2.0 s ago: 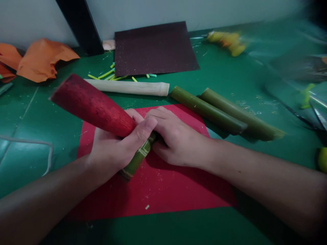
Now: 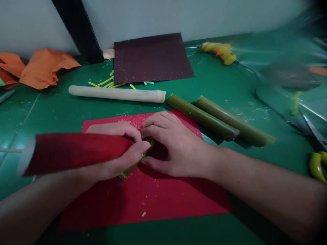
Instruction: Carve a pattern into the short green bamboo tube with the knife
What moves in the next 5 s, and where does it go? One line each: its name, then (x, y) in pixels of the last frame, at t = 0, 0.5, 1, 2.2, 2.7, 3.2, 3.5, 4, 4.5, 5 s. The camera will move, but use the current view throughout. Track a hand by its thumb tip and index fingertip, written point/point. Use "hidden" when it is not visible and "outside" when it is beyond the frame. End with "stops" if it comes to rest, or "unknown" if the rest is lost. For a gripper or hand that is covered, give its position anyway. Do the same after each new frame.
red-handled carving knife: (89, 150) (76, 130) (90, 127) (76, 110) (72, 119) (60, 124) (52, 122) (54, 126) (70, 120) (83, 122)
short carved green bamboo tube: (141, 155) (143, 140) (147, 146) (144, 142) (145, 145) (146, 146) (146, 149) (127, 165) (123, 162) (131, 160)
left hand: (148, 141)/(142, 147) (129, 114)/(131, 126) (135, 112)/(137, 127) (90, 89)/(110, 111) (101, 99)/(121, 129) (107, 107)/(121, 135) (99, 105)/(115, 136) (105, 109)/(118, 141) (117, 108)/(125, 138) (127, 112)/(129, 141)
right hand: (143, 155)/(142, 143) (147, 145)/(153, 136) (150, 154)/(142, 124) (151, 149)/(135, 117) (148, 156)/(128, 123) (153, 159)/(128, 131) (145, 159)/(124, 131) (144, 165)/(123, 133) (151, 149)/(130, 135) (152, 136)/(142, 136)

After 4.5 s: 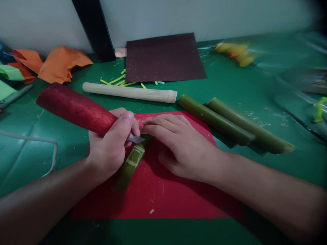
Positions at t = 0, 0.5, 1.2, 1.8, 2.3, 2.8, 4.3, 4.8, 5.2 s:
red-handled carving knife: (92, 116) (102, 118) (103, 125) (106, 123) (111, 135) (104, 134) (108, 124) (103, 119) (106, 127)
short carved green bamboo tube: (134, 159) (141, 157) (141, 158) (143, 157) (148, 167) (147, 159) (148, 158) (147, 159) (147, 161)
left hand: (135, 106)/(139, 136) (143, 111)/(143, 139) (148, 121)/(146, 144) (146, 123)/(144, 148) (155, 138)/(153, 151) (152, 134)/(149, 150) (148, 139)/(142, 157) (146, 130)/(143, 147) (154, 133)/(151, 149)
right hand: (161, 149)/(141, 133) (162, 136)/(152, 135) (159, 136)/(148, 135) (159, 136)/(148, 135) (155, 140)/(147, 139) (159, 139)/(153, 145) (169, 142)/(151, 146) (168, 143)/(150, 147) (165, 141)/(152, 146)

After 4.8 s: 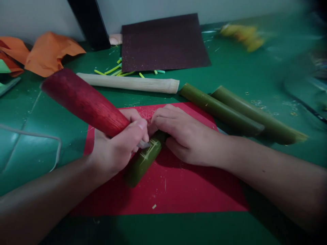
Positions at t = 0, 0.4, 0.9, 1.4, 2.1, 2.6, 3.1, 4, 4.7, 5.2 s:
red-handled carving knife: (96, 110) (100, 119) (98, 122) (95, 122) (103, 113) (90, 113) (102, 116) (108, 111) (102, 118) (100, 120)
left hand: (146, 122)/(143, 141) (155, 125)/(152, 143) (152, 126)/(151, 141) (149, 130)/(145, 145) (147, 133)/(139, 150) (145, 123)/(143, 141) (154, 125)/(151, 142) (153, 128)/(144, 147) (149, 136)/(140, 153) (147, 141)/(137, 157)

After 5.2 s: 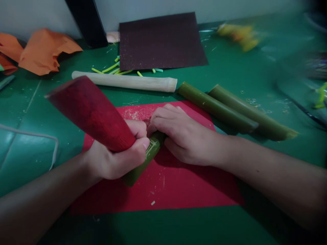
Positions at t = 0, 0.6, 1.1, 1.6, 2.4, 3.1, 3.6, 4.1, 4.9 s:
red-handled carving knife: (100, 119) (103, 113) (102, 114) (97, 117) (95, 118) (91, 126) (88, 130) (96, 116) (100, 117)
left hand: (146, 139)/(136, 155) (153, 123)/(151, 140) (153, 120)/(150, 139) (149, 123)/(150, 138) (148, 124)/(148, 138) (145, 131)/(138, 147) (143, 139)/(135, 156) (148, 120)/(147, 137) (147, 132)/(139, 149)
right hand: (167, 135)/(151, 140) (165, 135)/(149, 137) (164, 136)/(152, 137) (161, 145)/(152, 139) (146, 161)/(150, 138) stops

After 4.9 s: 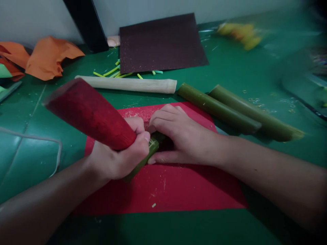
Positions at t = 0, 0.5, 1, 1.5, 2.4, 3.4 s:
red-handled carving knife: (100, 120) (95, 122) (95, 127) (95, 131) (82, 126) (96, 114)
short carved green bamboo tube: (148, 151) (146, 152) (143, 152) (147, 153) (144, 150) (149, 132)
right hand: (146, 165)/(149, 138) (146, 167)/(147, 139) (145, 165)/(147, 140) (144, 162)/(150, 140) (147, 160)/(146, 137) (151, 142)/(154, 127)

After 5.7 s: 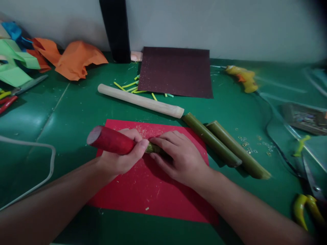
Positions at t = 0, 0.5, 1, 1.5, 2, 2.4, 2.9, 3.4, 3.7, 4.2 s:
red-handled carving knife: (117, 142) (127, 134) (133, 128) (123, 124) (131, 126) (119, 125) (133, 129) (120, 128) (132, 129) (121, 119)
left hand: (146, 140)/(142, 152) (152, 140)/(143, 152) (156, 137)/(148, 143) (152, 132)/(144, 143) (156, 136)/(147, 144) (154, 128)/(144, 141) (158, 138)/(149, 148) (154, 131)/(146, 145) (156, 138)/(147, 149) (153, 126)/(146, 136)

